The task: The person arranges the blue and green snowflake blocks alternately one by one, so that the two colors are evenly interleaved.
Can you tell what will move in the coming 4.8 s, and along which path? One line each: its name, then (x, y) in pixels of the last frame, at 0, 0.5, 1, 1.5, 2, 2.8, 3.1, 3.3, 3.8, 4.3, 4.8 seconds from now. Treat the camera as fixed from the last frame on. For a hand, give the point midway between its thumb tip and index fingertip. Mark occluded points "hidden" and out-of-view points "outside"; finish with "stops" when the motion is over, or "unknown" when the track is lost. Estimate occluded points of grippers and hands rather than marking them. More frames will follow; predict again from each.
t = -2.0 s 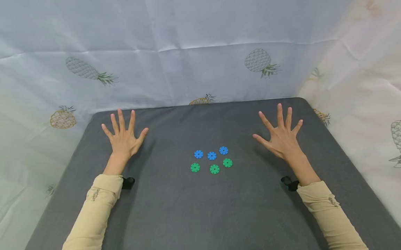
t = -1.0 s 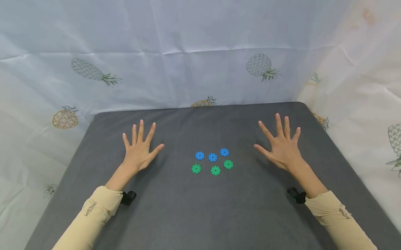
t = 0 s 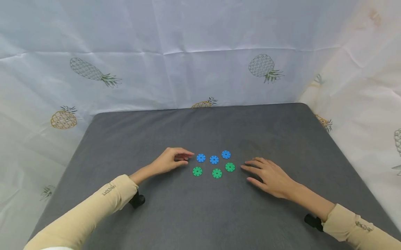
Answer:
blue snowflake block: (200, 158) (200, 158) (200, 158) (200, 158) (202, 158) (199, 160) (199, 159) (198, 153) (191, 144) (182, 135) (178, 131)
left hand: (190, 161) (197, 155) (199, 156) (201, 158) (203, 160) (200, 161) (199, 160) (198, 154) (190, 145) (181, 135) (177, 131)

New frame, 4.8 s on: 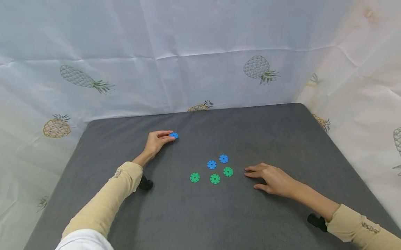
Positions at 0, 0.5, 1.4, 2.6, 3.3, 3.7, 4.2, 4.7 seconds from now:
right hand: (250, 183) (251, 183) (250, 183) (250, 175) (238, 168) (234, 170) (230, 172) (228, 173)

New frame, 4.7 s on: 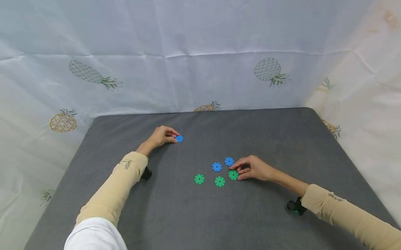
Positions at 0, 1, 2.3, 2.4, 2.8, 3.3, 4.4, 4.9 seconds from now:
green snowflake block: (234, 175) (234, 176) (234, 172) (233, 171) (230, 162) (228, 147) (220, 132) (211, 131)
right hand: (235, 176) (234, 177) (235, 175) (234, 174) (231, 164) (228, 148) (220, 133) (212, 131)

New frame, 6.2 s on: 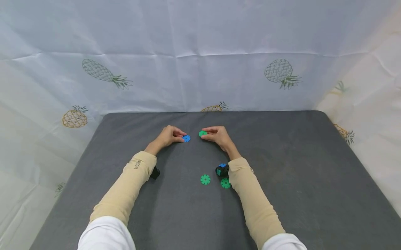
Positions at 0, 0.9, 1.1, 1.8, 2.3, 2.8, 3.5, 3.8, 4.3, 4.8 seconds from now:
green snowflake block: (203, 133) (196, 136) stops
right hand: (202, 134) (194, 136) (193, 137) (196, 137) (196, 137) (195, 137) (195, 138) (197, 134) (220, 128) (236, 148)

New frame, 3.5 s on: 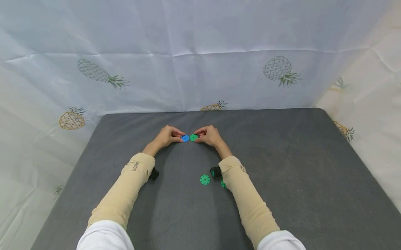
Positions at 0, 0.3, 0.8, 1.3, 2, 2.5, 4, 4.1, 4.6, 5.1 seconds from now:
right hand: (194, 138) (196, 134) (219, 128) (235, 147) (243, 160) (241, 160) (236, 166) (236, 167) (236, 167) (236, 163)

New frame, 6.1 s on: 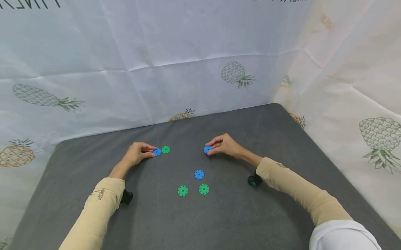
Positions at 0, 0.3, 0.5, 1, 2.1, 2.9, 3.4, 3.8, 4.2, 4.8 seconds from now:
blue snowflake block: (208, 149) (203, 147) (201, 146) (195, 142) (179, 140) (175, 145) stops
right hand: (207, 152) (202, 149) (200, 148) (194, 144) (177, 141) (173, 146) stops

